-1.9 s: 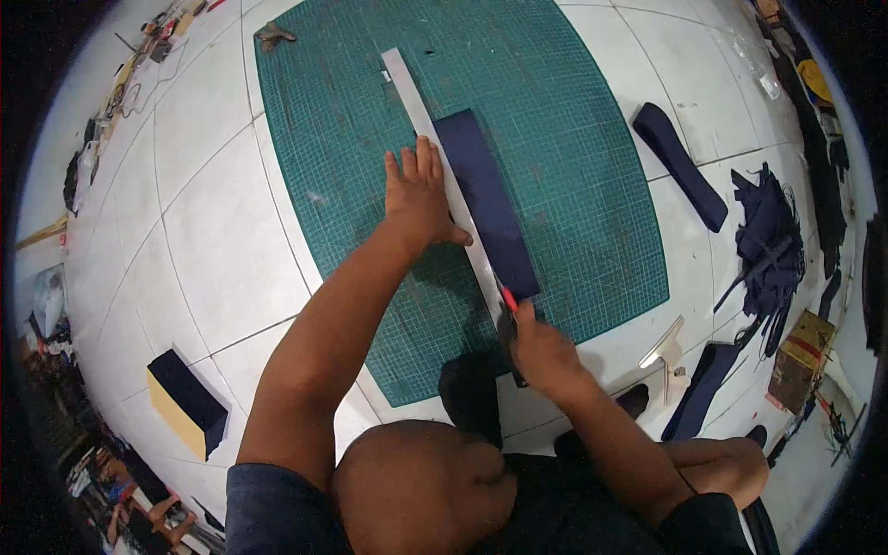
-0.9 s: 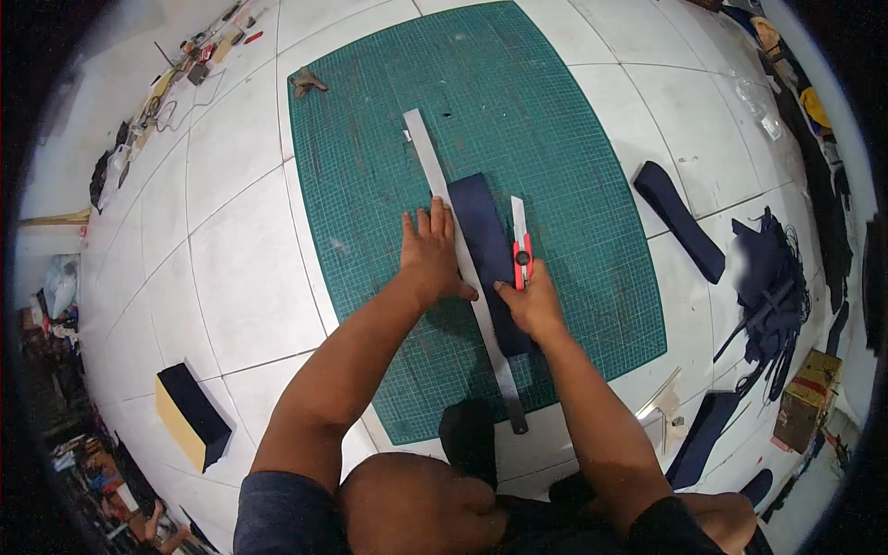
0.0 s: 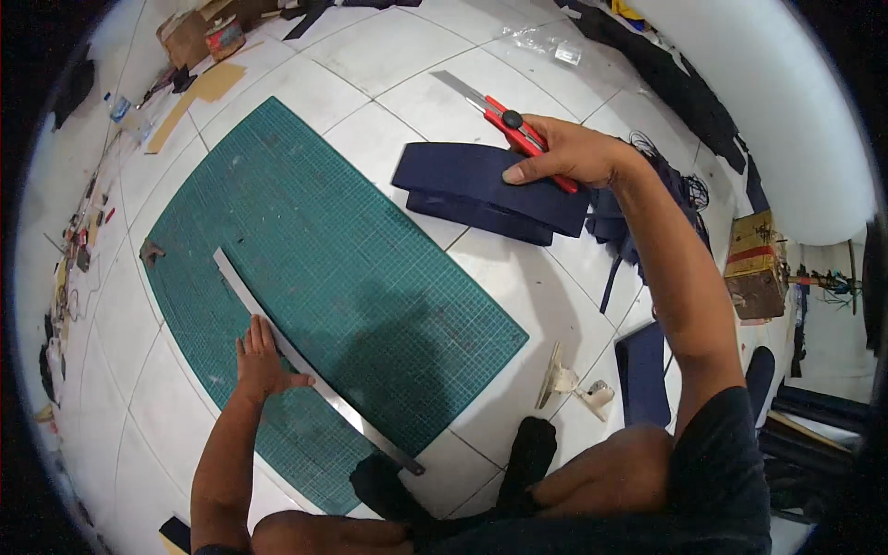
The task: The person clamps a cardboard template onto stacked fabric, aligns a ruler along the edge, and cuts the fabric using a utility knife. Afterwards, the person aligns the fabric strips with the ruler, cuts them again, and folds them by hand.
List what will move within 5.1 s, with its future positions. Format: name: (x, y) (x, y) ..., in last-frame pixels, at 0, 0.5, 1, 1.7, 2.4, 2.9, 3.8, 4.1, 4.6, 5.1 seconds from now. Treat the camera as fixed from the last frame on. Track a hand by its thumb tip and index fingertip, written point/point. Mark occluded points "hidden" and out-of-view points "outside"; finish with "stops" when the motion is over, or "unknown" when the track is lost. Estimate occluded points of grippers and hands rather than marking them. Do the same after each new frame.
red utility knife: (511, 122) (501, 184) (449, 241) (404, 372) (472, 303) (472, 314) stops
long steel ruler: (301, 366) (295, 367) (300, 370) (290, 339) (351, 273) (311, 294) stops
folded navy fabric strip: (488, 178) (484, 215) (490, 209) stops
narrow navy fabric offcut: hidden hidden hidden (326, 367) (308, 360) (318, 387) (686, 240) hidden hidden hidden
wide folded navy fabric: (642, 377) (642, 377) (642, 377) (642, 377) (642, 377) (642, 377) (642, 377) (642, 377) (648, 380) (714, 369)
left hand: (312, 385)/(259, 315) (302, 395)/(251, 321) (303, 383)/(255, 317) (254, 316)/(243, 306) (273, 314)/(256, 297) (306, 366)/(292, 335) (360, 426)/(361, 406) (351, 416)/(349, 399) (349, 403)/(345, 389) (365, 375)/(356, 340)
right hand: (506, 181)/(513, 153) (505, 221)/(509, 196) (449, 281)/(458, 263) (402, 407)/(411, 383) (478, 322)/(493, 305) (360, 409)/(359, 335) (695, 253)/(717, 245) (676, 406)/(671, 425) (647, 417)/(639, 422) (733, 368)/(752, 339)

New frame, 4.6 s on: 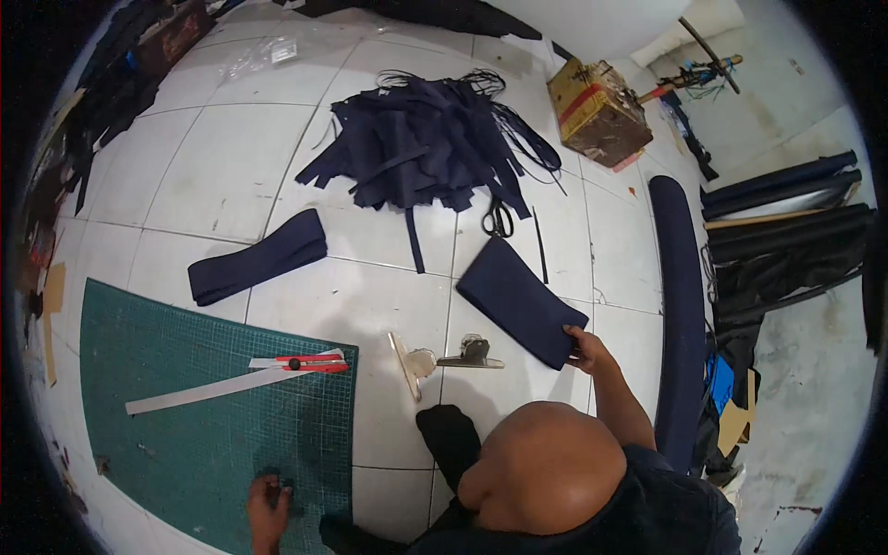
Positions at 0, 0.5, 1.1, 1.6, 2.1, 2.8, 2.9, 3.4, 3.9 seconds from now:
red utility knife: (298, 364) (298, 364) (292, 363) (286, 363) (285, 321) (283, 336) stops
wide folded navy fabric: (520, 302) (519, 293) (179, 481) (208, 500) (213, 504) (220, 507) (219, 504) (227, 504) (228, 501)
left hand: (284, 490)/(273, 481) (265, 466)/(240, 444) (185, 515)/(152, 499) (218, 514)/(203, 510) (224, 509)/(202, 501) (230, 509)/(217, 505) (228, 508)/(215, 504) outside (251, 535)/(232, 533)
right hand: (563, 323)/(562, 329) (591, 244)/(598, 195) (174, 483)/(147, 451) (319, 367)/(312, 328) (308, 324)/(305, 297) (246, 437)/(207, 394) (241, 457)/(197, 416) (233, 452)/(215, 430) (237, 449)/(219, 427)

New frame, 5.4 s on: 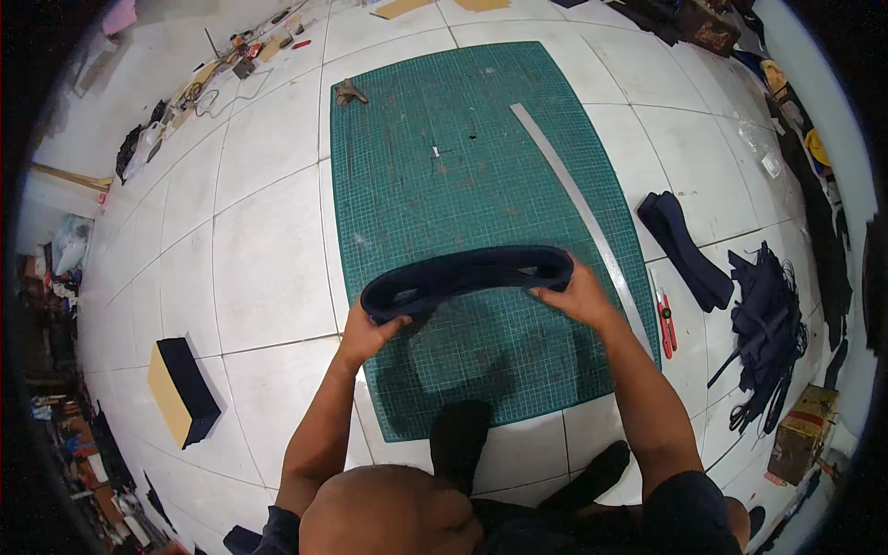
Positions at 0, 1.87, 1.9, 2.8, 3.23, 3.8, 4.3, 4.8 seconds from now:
wide folded navy fabric: (466, 275) (478, 272) (480, 270) (488, 262) (481, 262) (483, 264) (479, 269) (471, 272)
left hand: (405, 316)/(396, 285) (444, 294)/(441, 247) (442, 291)/(439, 251) (438, 285)/(434, 251) (431, 279)/(427, 252) (424, 289)/(420, 255) (421, 281)/(416, 270) (444, 299)/(450, 300)
right hand: (536, 287)/(545, 249) (537, 279)/(543, 237) (535, 278)/(542, 238) (528, 283)/(535, 244) (524, 281)/(534, 245) (530, 278)/(538, 238) (544, 251)/(549, 225) (478, 198)/(477, 172)

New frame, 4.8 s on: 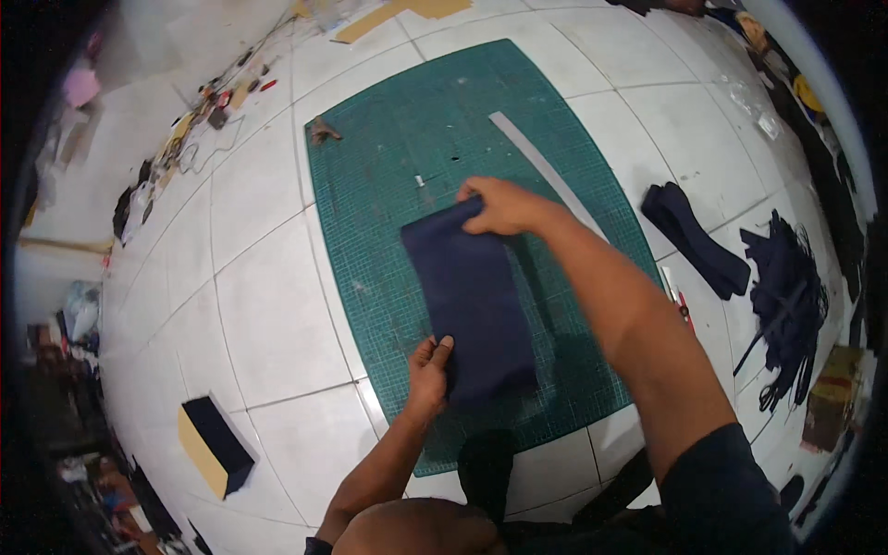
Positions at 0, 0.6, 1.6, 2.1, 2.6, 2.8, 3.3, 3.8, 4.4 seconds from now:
wide folded navy fabric: (470, 305) (467, 281) (464, 278) (464, 280) (456, 282) (460, 281) (466, 279) (483, 277) (482, 271)
left hand: (447, 335)/(454, 335) (451, 309)/(456, 315) (442, 305)/(444, 307) (444, 305)/(447, 309) (443, 306)/(446, 310) (443, 307)/(446, 312) (442, 311)/(446, 315) (464, 307)/(468, 312) (462, 302)/(467, 305)
right hand: (465, 227)/(460, 198) (455, 205)/(455, 171) (506, 339)/(513, 342) (502, 346)/(510, 346) (511, 364)/(522, 362) (509, 378)/(522, 374) (521, 367)/(529, 362) (524, 346)/(532, 340) (522, 340)/(531, 329)

